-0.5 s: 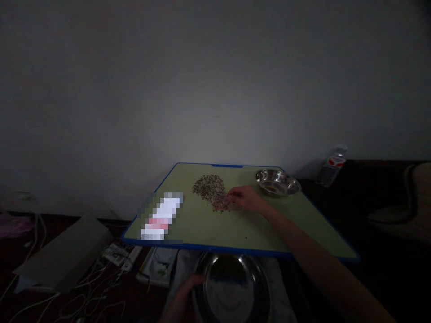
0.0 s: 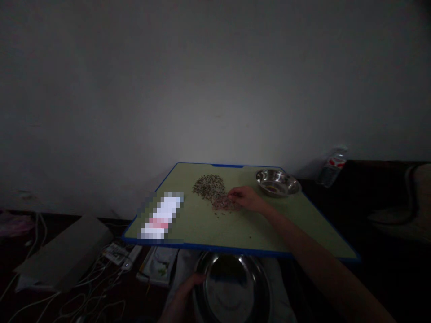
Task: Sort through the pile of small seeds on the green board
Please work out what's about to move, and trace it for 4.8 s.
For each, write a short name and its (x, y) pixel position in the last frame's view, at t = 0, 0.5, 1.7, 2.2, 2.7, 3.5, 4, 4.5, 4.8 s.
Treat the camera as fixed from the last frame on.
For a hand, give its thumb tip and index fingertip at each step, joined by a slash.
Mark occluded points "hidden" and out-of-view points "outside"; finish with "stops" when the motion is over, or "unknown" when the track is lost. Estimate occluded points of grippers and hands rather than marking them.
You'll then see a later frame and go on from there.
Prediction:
clear pink plastic protractor: (224, 204) (224, 204) (234, 207) (268, 234) (249, 244) (233, 221) (233, 236) (227, 210) (221, 226)
round stainless steel bowl: hidden (232, 287) hidden hidden (236, 289) (224, 285) (223, 286) (217, 287) (212, 283)
right hand: (229, 197)/(228, 199) (229, 199)/(227, 201) (238, 200)/(235, 202) (279, 230)/(275, 233) (260, 240)/(256, 243) (239, 214)/(237, 218) (241, 229)/(236, 232) (232, 205)/(229, 208) (227, 218)/(224, 222)

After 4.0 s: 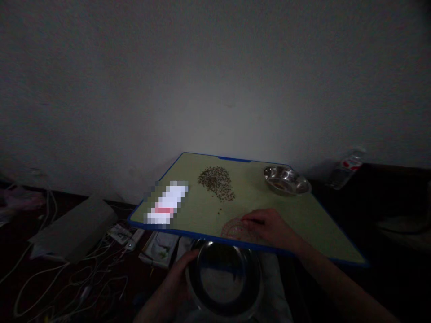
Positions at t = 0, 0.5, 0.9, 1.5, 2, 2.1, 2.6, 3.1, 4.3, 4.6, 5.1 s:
clear pink plastic protractor: (237, 229) (232, 203) (225, 218) (224, 228) (230, 208) (225, 196) (220, 186) (232, 185) (224, 188) stops
round stainless steel bowl: (224, 275) (219, 275) (213, 272) (212, 271) (217, 275) (219, 276) (220, 275) hidden (220, 277) stops
left hand: (200, 250)/(209, 253) (196, 246)/(204, 249) (190, 245)/(199, 247) (189, 245)/(195, 248) (195, 249)/(204, 255) (197, 250)/(206, 255) (195, 254)/(201, 252) unknown
right hand: (246, 223)/(241, 225) (237, 198)/(234, 201) (232, 211)/(228, 214) (233, 222)/(228, 223) (238, 205)/(234, 204) (231, 197)/(230, 196) (227, 184)/(225, 184) (237, 182)/(236, 184) (230, 184)/(229, 185) stops

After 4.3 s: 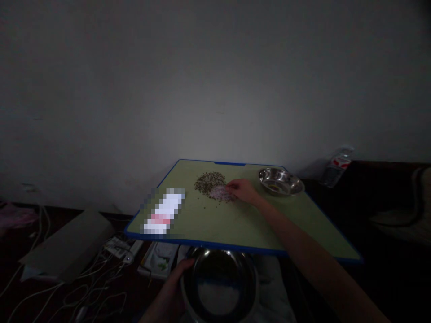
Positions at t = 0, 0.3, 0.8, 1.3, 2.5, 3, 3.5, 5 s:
clear pink plastic protractor: (220, 193) (220, 193) (218, 194) (218, 194) (205, 195) (209, 201) (190, 204) (213, 201)
round stainless steel bowl: (220, 284) (220, 285) (220, 285) (220, 285) (210, 280) stops
left hand: (195, 259)/(201, 264) (196, 259)/(201, 263) (197, 259)/(203, 264) (197, 259)/(203, 264) (186, 257)/(194, 259) stops
right hand: (227, 189)/(225, 189) (226, 189)/(225, 190) (224, 191)/(223, 192) (224, 191)/(223, 192) (210, 191)/(208, 192) (213, 194)/(211, 194) (196, 198)/(192, 200) (218, 198)/(215, 199)

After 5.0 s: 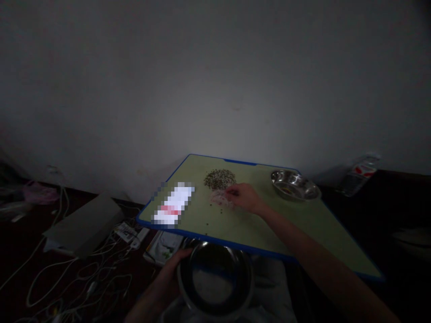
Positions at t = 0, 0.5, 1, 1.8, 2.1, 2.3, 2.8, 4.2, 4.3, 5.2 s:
clear pink plastic protractor: (222, 198) (218, 204) (215, 210) (211, 226) (212, 227) (216, 221) (234, 194) (228, 210) (228, 211) (223, 223)
left hand: (193, 249)/(201, 253) (191, 248)/(197, 252) (190, 249)/(196, 251) (188, 245)/(196, 243) (188, 245)/(195, 244) (188, 247)/(196, 245) (189, 248)/(195, 250) (192, 251)/(200, 252) stops
right hand: (228, 196)/(224, 196) (226, 199)/(222, 200) (223, 206)/(219, 207) (219, 222)/(214, 223) (219, 223)/(215, 224) (224, 217)/(220, 217) (241, 192)/(238, 191) (234, 206)/(230, 206) (234, 208)/(229, 207) (229, 217)/(226, 217)

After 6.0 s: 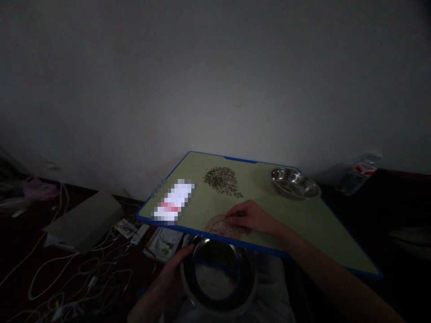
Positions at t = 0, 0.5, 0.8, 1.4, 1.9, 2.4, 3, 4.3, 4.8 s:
clear pink plastic protractor: (222, 226) (228, 208) (248, 193) (232, 184) (238, 189) (235, 190) (233, 191) (231, 196) (231, 199)
right hand: (229, 222)/(226, 222) (239, 205)/(235, 204) (253, 192)/(250, 192) (236, 181)/(233, 181) (243, 185)/(240, 186) (241, 187)/(238, 188) (239, 188)/(237, 189) (236, 192)/(235, 194) (236, 194)/(234, 196)

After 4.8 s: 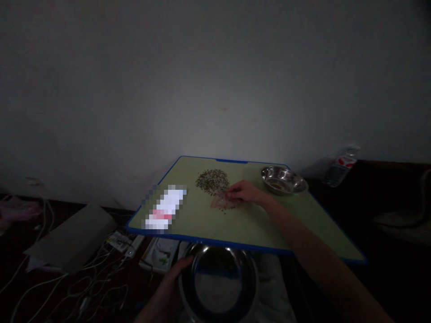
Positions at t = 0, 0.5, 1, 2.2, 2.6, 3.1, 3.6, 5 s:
clear pink plastic protractor: (224, 201) (229, 195) (230, 202) (229, 206) (230, 206) (230, 206) (231, 209) (232, 210)
round stainless steel bowl: (219, 282) (219, 281) (225, 284) (226, 285) (226, 285) (227, 285) hidden (227, 285)
right hand: (228, 196)/(227, 198) (234, 192)/(233, 193) (235, 197)/(232, 197) (234, 200)/(230, 201) (234, 201)/(231, 202) (234, 201)/(233, 203) (235, 204)/(233, 205) (237, 205)/(235, 206)

